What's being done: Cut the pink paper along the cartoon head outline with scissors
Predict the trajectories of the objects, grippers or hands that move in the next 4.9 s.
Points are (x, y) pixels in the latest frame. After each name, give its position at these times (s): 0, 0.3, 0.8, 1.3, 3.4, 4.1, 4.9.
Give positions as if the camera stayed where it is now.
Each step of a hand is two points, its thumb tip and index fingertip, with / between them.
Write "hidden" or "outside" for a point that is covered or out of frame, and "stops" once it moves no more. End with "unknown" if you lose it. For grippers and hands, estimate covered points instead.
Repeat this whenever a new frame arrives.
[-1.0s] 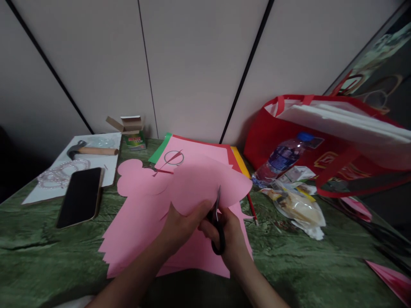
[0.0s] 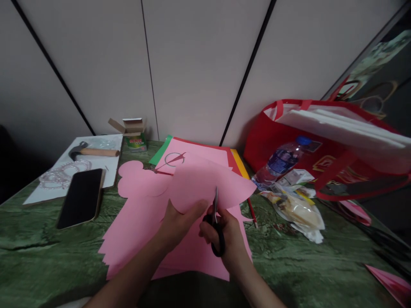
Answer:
pink paper sheet with cut edges: (209, 180) (208, 179) (210, 179) (214, 173) hidden (219, 179) hidden
left hand: (207, 202)/(208, 209) (206, 200)/(205, 206) (205, 199)/(203, 208) (202, 192)/(203, 195) unknown

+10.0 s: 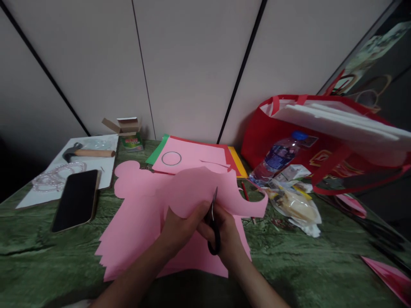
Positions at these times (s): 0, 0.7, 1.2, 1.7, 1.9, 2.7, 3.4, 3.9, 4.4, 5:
pink paper sheet with cut edges: (218, 178) (219, 178) (219, 179) (220, 180) (220, 181) (222, 187) stops
left hand: (205, 202)/(205, 203) (205, 203)/(206, 217) (204, 202)/(205, 213) (203, 201)/(203, 214) (204, 202)/(203, 218) (203, 199)/(200, 202) (205, 200)/(200, 203) unknown

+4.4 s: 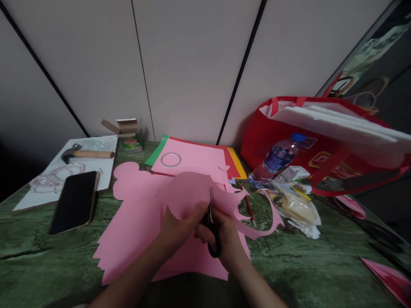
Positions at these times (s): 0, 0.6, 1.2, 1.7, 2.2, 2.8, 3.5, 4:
left hand: (203, 203)/(202, 212) (201, 203)/(200, 221) (202, 202)/(199, 219) (202, 202)/(200, 202) (205, 207)/(203, 205) (205, 205)/(205, 209) (202, 203)/(201, 219) (199, 203)/(199, 217)

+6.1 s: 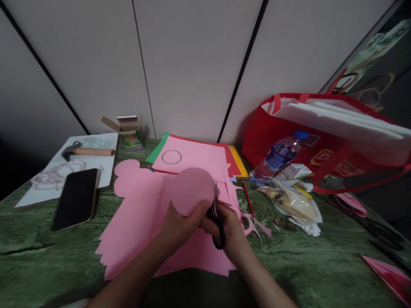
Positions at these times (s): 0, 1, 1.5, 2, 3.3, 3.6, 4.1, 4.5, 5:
black-handled scissors: (216, 216) (213, 215) (211, 211) (209, 209) (210, 207) (210, 205) (211, 205) (220, 200) (229, 199)
round pink paper cutout: (193, 190) (191, 185) (190, 185) (189, 189) (167, 195) (167, 195) (167, 195) hidden hidden
pink paper sheet with cut edges: (224, 187) (224, 187) (224, 187) (224, 187) (224, 187) (224, 187) (224, 187) (197, 186) (186, 166)
left hand: (206, 203)/(206, 217) (200, 197)/(202, 212) (197, 193)/(198, 207) (198, 195)/(198, 205) (108, 177)/(76, 165) (102, 183)/(58, 177) (125, 170)/(113, 167) (185, 217)/(181, 213) (182, 170)/(172, 176)
right hand: (193, 220)/(204, 218) (196, 218)/(204, 219) (195, 216)/(202, 219) (196, 211)/(201, 217) (196, 209)/(201, 211) (198, 208)/(201, 211) (199, 207)/(202, 211) (209, 198)/(211, 203) (216, 196)/(221, 193)

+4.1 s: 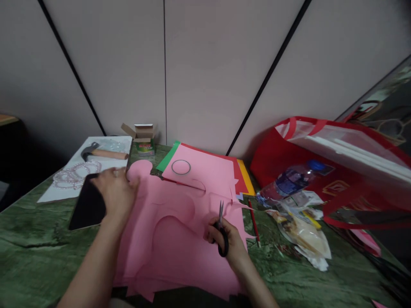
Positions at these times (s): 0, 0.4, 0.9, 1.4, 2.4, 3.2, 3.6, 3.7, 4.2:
black-handled scissors: (220, 224) (230, 221) (239, 221) (240, 222) (220, 234) (227, 228) (232, 230) stops
pink paper sheet with cut edges: (209, 199) (206, 201) (200, 184) (206, 201) (209, 182) (210, 193) stops
left hand: (140, 178)/(129, 173) (192, 231)/(189, 227) (197, 190)/(187, 193) (208, 210)/(191, 212) (205, 198)/(195, 209) (213, 214)/(194, 223) (216, 219)/(207, 236) (216, 220)/(210, 237) (219, 220)/(214, 240)
right hand: (208, 225)/(210, 229) (219, 218)/(220, 222) (227, 217)/(231, 213) (226, 216)/(229, 217) (206, 240)/(207, 226) (210, 230)/(218, 226) (216, 231)/(220, 218) (217, 228)/(217, 216) (218, 226)/(222, 224)

